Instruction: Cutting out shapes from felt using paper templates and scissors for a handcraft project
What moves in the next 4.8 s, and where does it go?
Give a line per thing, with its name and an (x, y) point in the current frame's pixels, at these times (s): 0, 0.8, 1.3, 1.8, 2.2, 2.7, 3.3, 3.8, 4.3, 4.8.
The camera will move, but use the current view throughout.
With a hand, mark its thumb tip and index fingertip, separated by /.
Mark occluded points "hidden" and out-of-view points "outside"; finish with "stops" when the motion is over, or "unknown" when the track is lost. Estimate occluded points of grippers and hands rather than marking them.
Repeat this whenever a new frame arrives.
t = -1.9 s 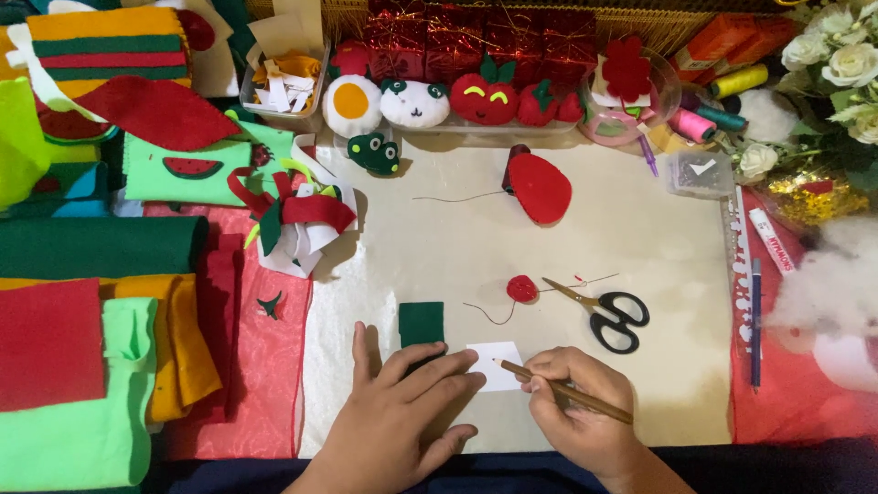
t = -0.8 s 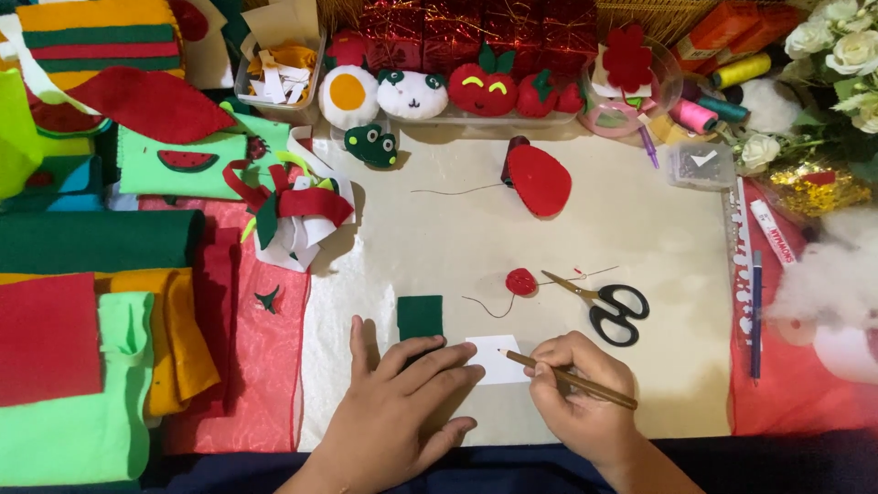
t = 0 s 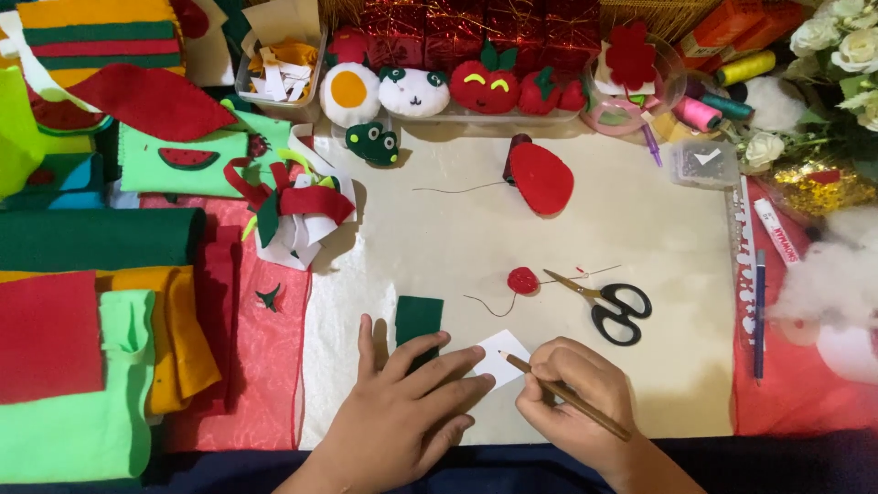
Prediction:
brown wooden pencil: (567, 395) (571, 397) (569, 404) (572, 402) (572, 402) (576, 403) (569, 416) (567, 418) (571, 414) (575, 416)
left hand: (465, 415)/(485, 384) (467, 415)/(490, 386) (468, 416)/(497, 388) (466, 417)/(508, 393) (467, 420)/(510, 394) (467, 420)/(512, 395) (469, 417)/(499, 391) (464, 423)/(510, 393) stops
right hand: (534, 378)/(549, 391) (543, 377)/(556, 388) (543, 384)/(553, 394) (542, 382)/(553, 398) (544, 378)/(555, 395) (550, 382)/(562, 398) (543, 390)/(556, 409) (539, 393)/(552, 409) (542, 387)/(557, 406) (546, 388)/(560, 409)

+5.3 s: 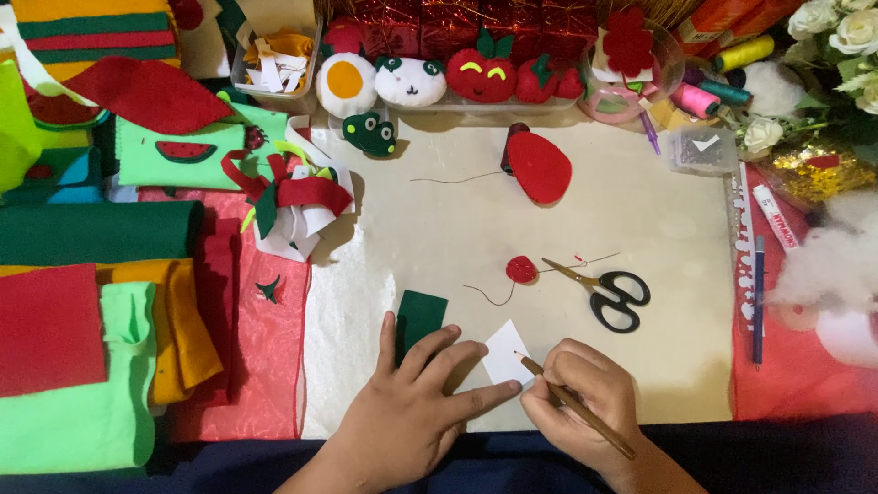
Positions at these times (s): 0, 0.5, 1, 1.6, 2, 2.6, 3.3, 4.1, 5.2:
brown wooden pencil: (576, 406) (580, 401) (582, 402) (587, 399) (589, 402) (641, 368) (613, 368) (589, 369) (581, 382)
left hand: (462, 413)/(518, 385) (460, 421)/(512, 389) (463, 419)/(513, 388) (461, 421)/(515, 388) (465, 419)/(514, 388) (467, 419)/(504, 395) (472, 394)/(513, 373) (486, 377)/(512, 367) (482, 383)/(505, 365)
right hand: (545, 380)/(566, 401) (549, 380)/(568, 398) (545, 381)/(569, 397) (555, 375)/(573, 394) (557, 379)/(578, 397) (590, 361)/(602, 351) (560, 361)/(572, 350) (555, 345)/(555, 337) (533, 358)/(537, 359)

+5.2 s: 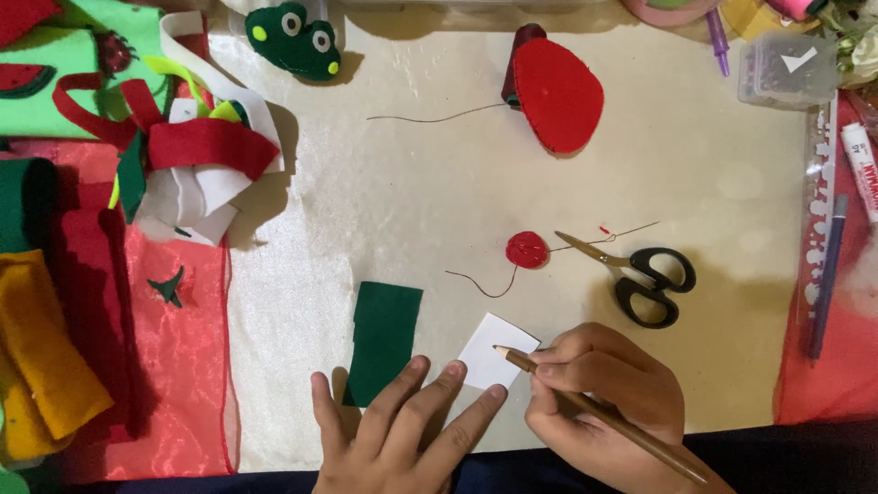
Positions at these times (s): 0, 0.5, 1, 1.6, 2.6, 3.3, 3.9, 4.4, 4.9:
brown wooden pencil: (604, 414) (593, 415) (604, 421) (574, 459) (603, 407) (583, 406) (572, 401) (578, 405) (579, 402)
left hand: (470, 400)/(500, 383) (462, 409)/(499, 386) (451, 405)/(495, 390) (474, 465)/(475, 453) (505, 489)/(502, 377) (496, 452)/(499, 379) (485, 439)/(499, 379) (476, 433)/(501, 380) (470, 430)/(502, 381)
right hand: (537, 372)/(545, 383) (531, 371)/(537, 383) (536, 376)/(545, 382) (493, 471)/(506, 455) (521, 368)/(538, 368) (517, 364)/(521, 372) (508, 357)/(511, 368) (515, 358)/(520, 373) (518, 356)/(525, 368)

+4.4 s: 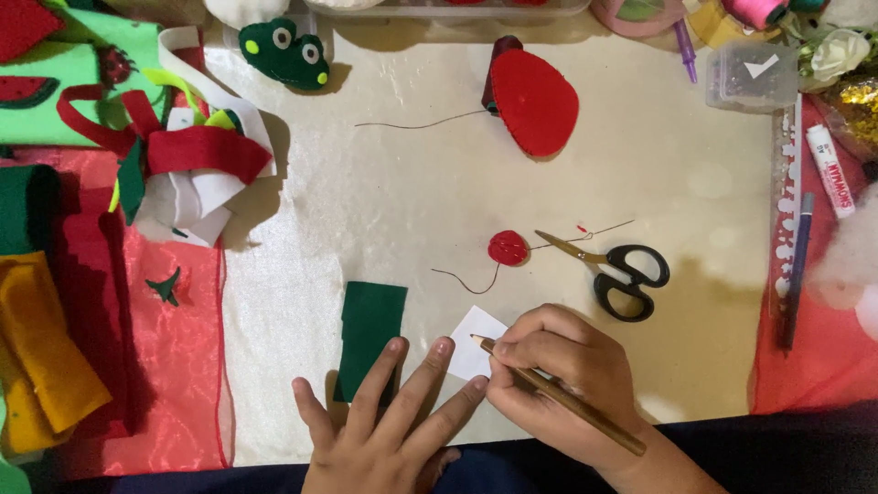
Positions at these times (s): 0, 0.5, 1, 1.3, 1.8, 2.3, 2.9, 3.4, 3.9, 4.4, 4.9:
brown wooden pencil: (558, 394) (560, 391) (565, 400) (564, 404) (581, 388) (576, 390) (578, 397) (588, 393) (665, 364) (505, 292) (505, 292)
small white paper piece: (475, 344) (474, 344) (476, 346) (479, 348) (483, 350) (484, 350) (485, 350) (484, 350) (476, 355) (460, 377) (457, 396)
dark green felt rectangle: (370, 339) (370, 339) (370, 339) (378, 341) (389, 340) (389, 338) (389, 338) (389, 338) (389, 338) (390, 336) (375, 349)
left hand: (463, 423)/(484, 371) (457, 421)/(486, 372) (451, 432)/(485, 373) (470, 420)/(495, 379) (462, 438)/(481, 382) (456, 437)/(476, 384) (458, 441)/(477, 385) (458, 438)/(476, 385) (468, 439)/(452, 400) (473, 452)/(437, 396) (426, 410)/(412, 367)
right hand: (499, 351)/(503, 364) (502, 348)/(507, 359) (512, 353)/(511, 366) (511, 354)/(509, 369) (511, 356)/(522, 359) (515, 343)/(520, 353) (517, 351)/(520, 361) (532, 349)/(535, 360) (592, 325)/(604, 317) (609, 295)/(565, 275) (467, 393)/(489, 396)

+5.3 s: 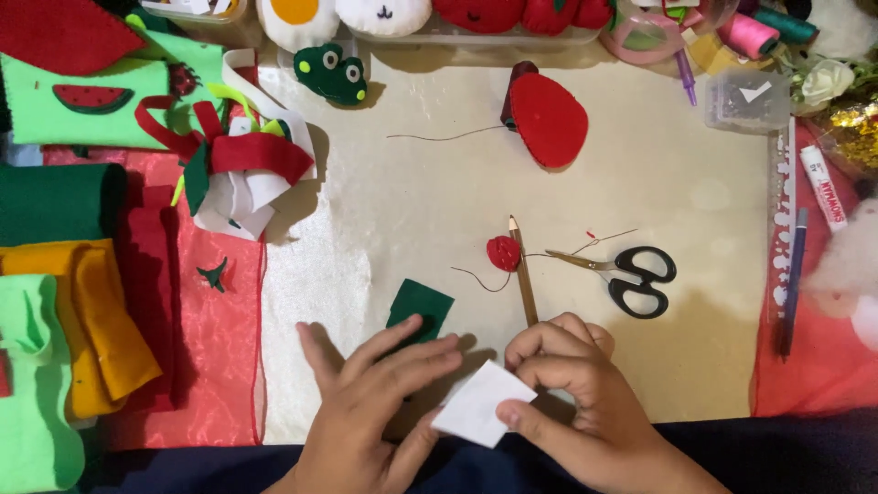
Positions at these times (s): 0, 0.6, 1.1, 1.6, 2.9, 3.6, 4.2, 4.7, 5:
brown wooden pencil: (525, 281) (525, 281) (525, 281) (525, 281) (525, 281) (525, 281) (614, 333) (581, 410) (569, 442)
small white paper piece: (483, 403) (476, 425) (465, 416) (466, 406) (464, 373) stops
left hand: (442, 410)/(456, 365) (469, 462)/(457, 431) (465, 426)/(417, 397) (461, 414)/(433, 369) (460, 381)/(449, 380) (446, 384)/(461, 373) (448, 397)/(473, 373) stops
right hand: (496, 408)/(510, 416) (514, 472)/(506, 425) (475, 435)/(492, 414) (481, 409)/(490, 417) (483, 370)/(486, 384) (484, 372)/(493, 378) (622, 357)/(595, 328) (524, 392)/(531, 392) (508, 407)/(529, 411)

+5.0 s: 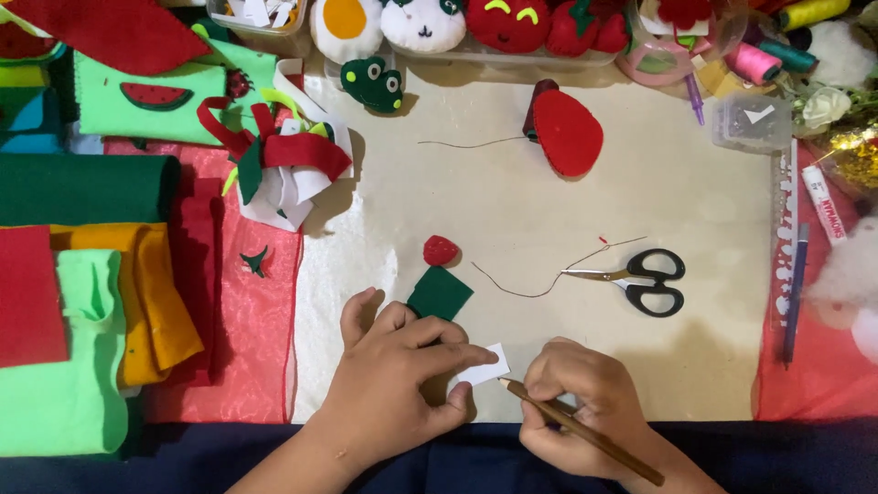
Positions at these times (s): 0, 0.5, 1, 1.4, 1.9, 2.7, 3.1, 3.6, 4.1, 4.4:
brown wooden pencil: (582, 429) (573, 430) (573, 431) (571, 430) (573, 428) (575, 428) (571, 429) (564, 426) stops

